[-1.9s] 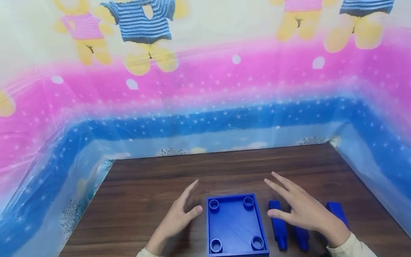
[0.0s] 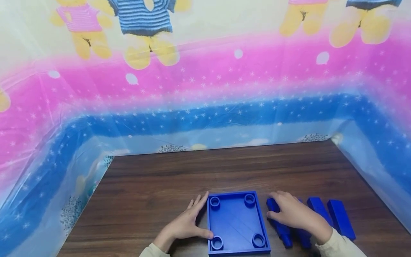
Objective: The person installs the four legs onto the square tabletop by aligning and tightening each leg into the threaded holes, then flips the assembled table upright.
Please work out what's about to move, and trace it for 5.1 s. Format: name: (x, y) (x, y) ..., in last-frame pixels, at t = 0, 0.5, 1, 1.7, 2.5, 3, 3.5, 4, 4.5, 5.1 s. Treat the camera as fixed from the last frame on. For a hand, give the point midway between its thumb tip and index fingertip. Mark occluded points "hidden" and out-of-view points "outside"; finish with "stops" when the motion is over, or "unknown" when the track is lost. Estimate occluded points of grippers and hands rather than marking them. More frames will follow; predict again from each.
blue square table leg: (279, 222) (276, 216) (261, 204) (238, 193) (217, 184) (213, 188) stops
right hand: (259, 202) (258, 196) (248, 184) (224, 175) (206, 171) (203, 177) (203, 182) (207, 181) (207, 183) (206, 184)

